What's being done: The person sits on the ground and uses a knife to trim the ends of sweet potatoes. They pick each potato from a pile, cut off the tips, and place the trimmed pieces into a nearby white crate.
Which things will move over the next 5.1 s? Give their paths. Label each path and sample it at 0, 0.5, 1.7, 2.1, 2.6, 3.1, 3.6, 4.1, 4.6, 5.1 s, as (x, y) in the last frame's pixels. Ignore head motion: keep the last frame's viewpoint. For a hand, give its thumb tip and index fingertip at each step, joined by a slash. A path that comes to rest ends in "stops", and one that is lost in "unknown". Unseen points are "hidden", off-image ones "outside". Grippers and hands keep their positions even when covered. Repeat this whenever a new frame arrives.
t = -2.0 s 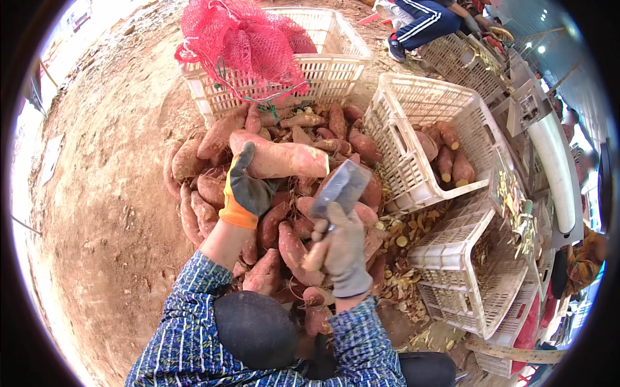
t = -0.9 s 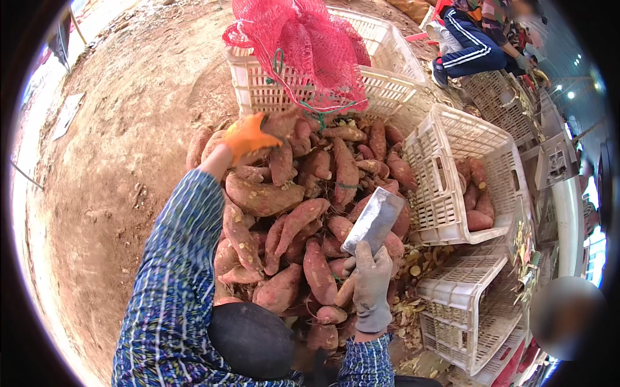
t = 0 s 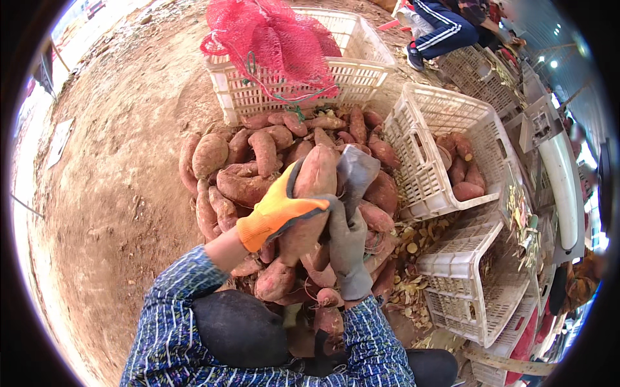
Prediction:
cleaver knife with wooden handle: (355, 179) (351, 185) (337, 195) (336, 182) (365, 187) (351, 175) (365, 186) (338, 175) (353, 222) (368, 213)
tapered reddish sweet potato: (310, 198) (308, 210) (453, 166) stops
large plump brownish sweet potato: (210, 155) (210, 155) (208, 151) (282, 195) (323, 196) (326, 195) (325, 195) (326, 198) (323, 227) (317, 214)
left hand: (319, 201)/(305, 157) (314, 241)/(317, 182) (217, 171)/(190, 134) (269, 243)/(244, 167) (326, 227)/(314, 169) (324, 229)/(315, 172) (323, 231)/(314, 173) (320, 240)/(315, 181) (296, 244)/(292, 214) (332, 219)/(305, 181)
right hand: (341, 203)/(330, 199) (349, 205)/(346, 207) (338, 210)/(334, 214) (330, 197)/(320, 201) (375, 206)/(376, 197) (368, 192)/(371, 188) (382, 201)/(382, 195) (354, 194)/(355, 190) (357, 246)/(364, 242) (370, 231)/(370, 234)

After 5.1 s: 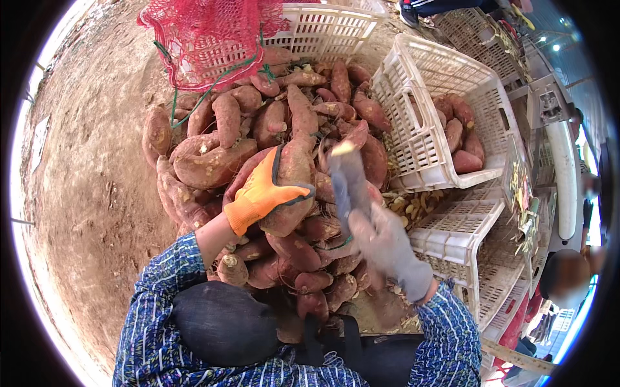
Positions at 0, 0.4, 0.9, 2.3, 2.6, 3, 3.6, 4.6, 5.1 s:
cleaver knife with wooden handle: (349, 189) (329, 150) (343, 146) (292, 160) (289, 175) (293, 171) (290, 168) (312, 162) (293, 182)
large plump brownish sweet potato: (290, 189) (297, 197) (282, 186) (440, 96) stops
thick bent brownish sweet potato: (213, 165) (213, 165) (213, 165) (242, 163) (262, 187) (251, 179) (249, 179) (268, 190) (267, 214)
left hand: (307, 194)/(277, 149) (313, 209)/(280, 153) (291, 193)/(277, 154) (235, 198)/(225, 149) (282, 204)/(270, 157) (273, 181)/(273, 141) (275, 177)/(267, 141) (263, 184)/(246, 145) (289, 205)/(263, 166)
right hand: (351, 212)/(352, 214) (342, 172)/(346, 168) (344, 163)/(342, 165) (302, 188)/(303, 172) (301, 195)/(302, 177) (309, 196)/(312, 176) (304, 195)/(307, 178) (303, 183)/(296, 176) (306, 206)/(311, 190)

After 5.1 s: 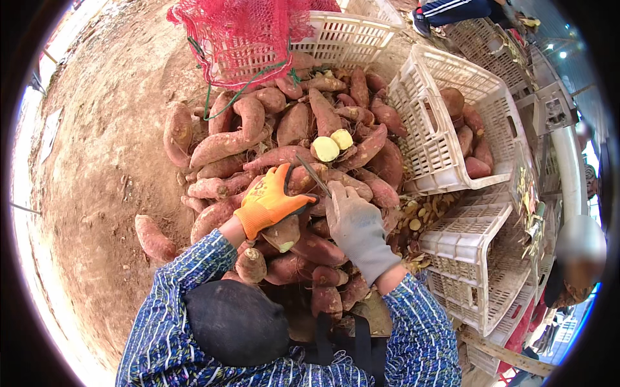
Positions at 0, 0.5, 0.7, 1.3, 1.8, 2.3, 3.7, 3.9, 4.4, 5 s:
cleaver knife with wooden handle: (316, 179) (336, 164) (336, 198) (333, 173) (324, 152) (336, 161) (351, 170) (336, 174) (320, 163) (332, 161)
thick bent brownish sweet potato: (287, 211) (282, 209) (358, 129) (459, 110) hidden hidden hidden hidden hidden hidden
long slender sweet potato: (222, 147) (222, 147) (223, 147) (225, 146) (253, 154) (281, 135) (481, 127) stops
large curved sweet potato: (177, 134) (177, 134) (177, 134) (177, 134) (177, 134) (177, 134) (177, 134) (181, 131) (197, 160) (293, 158)
left hand: (311, 201)/(285, 164) (294, 196)/(289, 166) (363, 96)/(368, 102) (240, 160)/(233, 124) (253, 176)/(245, 146) (258, 124)/(270, 115) (221, 129)/(196, 109) (190, 121)/(167, 120) (199, 170)/(185, 134) (299, 187)/(288, 131)
right hand: (328, 202)/(333, 187) (336, 185)/(335, 178) (339, 197)/(336, 186) (330, 192)/(329, 190) (311, 179)/(317, 171) (339, 170)/(330, 175) (350, 175)/(341, 182) (337, 181)/(330, 190) (310, 187)/(312, 182) (334, 185)/(341, 175)

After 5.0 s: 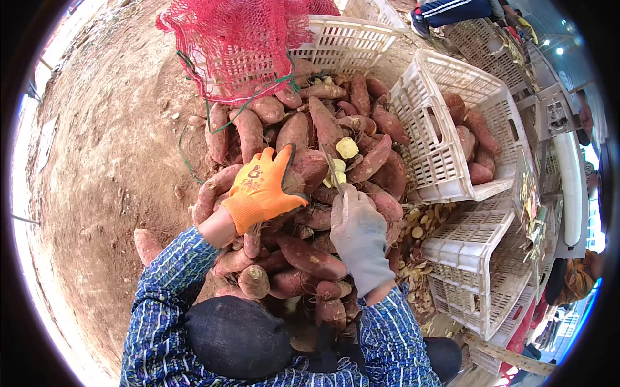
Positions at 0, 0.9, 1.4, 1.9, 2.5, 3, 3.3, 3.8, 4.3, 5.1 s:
cleaver knife with wooden handle: (334, 176) (371, 177) (335, 183) (355, 187) (366, 194) (352, 193) (277, 192) (314, 183) (330, 182) (315, 171)
large curved sweet potato: (294, 172) (283, 146) (272, 171) (272, 167) (478, 128) stops
stout pink sweet potato: (147, 247) (147, 247) (147, 247) (147, 247) (147, 247) (160, 247) (190, 214) (269, 206) (272, 214) (281, 187)
left hand: (300, 204)/(287, 145) (265, 137)/(258, 108) (265, 177)/(245, 141) (228, 160)/(253, 152) (330, 225)/(310, 164) (159, 238)/(155, 237) (201, 232)/(178, 188) (273, 243)/(253, 173) (253, 262)/(244, 227) (296, 213)/(287, 166)
right hand: (337, 201)/(343, 190) (360, 190)/(356, 195) (331, 210)/(339, 207) (350, 198)/(344, 199) (367, 204)/(360, 205) (352, 205)/(351, 202) (287, 214)/(290, 202) (306, 208)/(305, 209) (330, 202)/(326, 204) (318, 196)/(325, 191)

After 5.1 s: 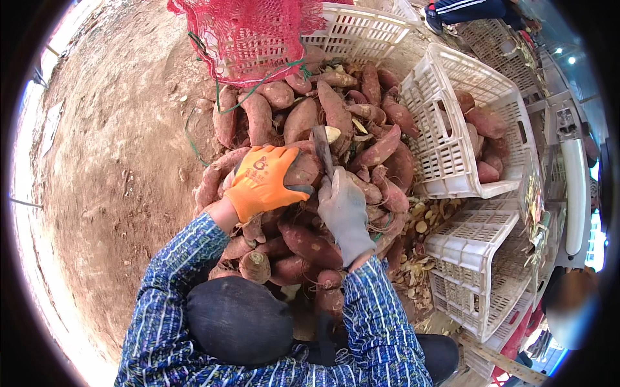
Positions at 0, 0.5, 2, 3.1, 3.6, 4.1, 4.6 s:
cleaver knife with wooden handle: (324, 155) (359, 188) (329, 173) (307, 183) (380, 167) (343, 171) (327, 172)
stout pink sweet potato: (289, 169) (286, 164) (490, 117) (490, 117) hidden hidden hidden
long scuffed pink sweet potato: hidden hidden (280, 197) (286, 146) (485, 124) hidden hidden
oblong pink sweet potato: (225, 116) (225, 116) (225, 116) (225, 116) (225, 116) (231, 119) (290, 175)
left hand: (302, 197)/(296, 149) (265, 121)/(294, 116) (278, 228)/(282, 164) (231, 115)/(280, 101) (363, 143)/(364, 120) (239, 111)/(221, 95) (292, 214)/(295, 148)
right hand: (325, 181)/(333, 176) (357, 201)/(350, 202) (334, 184)/(336, 171) (305, 193)/(304, 195) (375, 179)/(368, 184) (337, 187)/(334, 193) (328, 189)/(332, 178)

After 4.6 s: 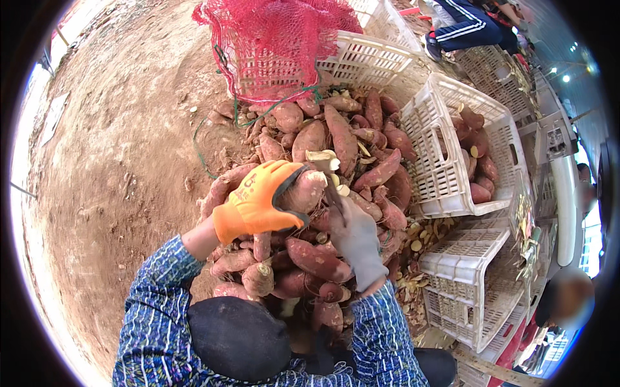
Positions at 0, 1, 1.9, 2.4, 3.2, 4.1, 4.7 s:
cleaver knife with wooden handle: (331, 191) (341, 178) (365, 192) (309, 183) (345, 184) (379, 202) (406, 201)
oblong pink sweet potato: (298, 192) (288, 169) (463, 139) (463, 139) (463, 139) hidden hidden
thick red sweet potato: hidden hidden (227, 246) (230, 205) (286, 223) (443, 122) (471, 143)
long pointed sweet potato: (341, 139) (341, 139) (341, 139) (341, 139) (341, 139) (341, 139) (322, 159)
left hand: (298, 228)/(305, 167) (256, 170)/(270, 160) (238, 239)/(243, 205) (246, 216)/(229, 164) (279, 259)/(274, 200) (453, 140)/(425, 84) (322, 176)/(335, 143)
right hand: (331, 206)/(335, 197) (338, 199)/(340, 201) (362, 201)/(352, 209) (303, 211)/(308, 189) (348, 192)/(338, 196) (377, 210)/(368, 214) (404, 209)/(394, 213)

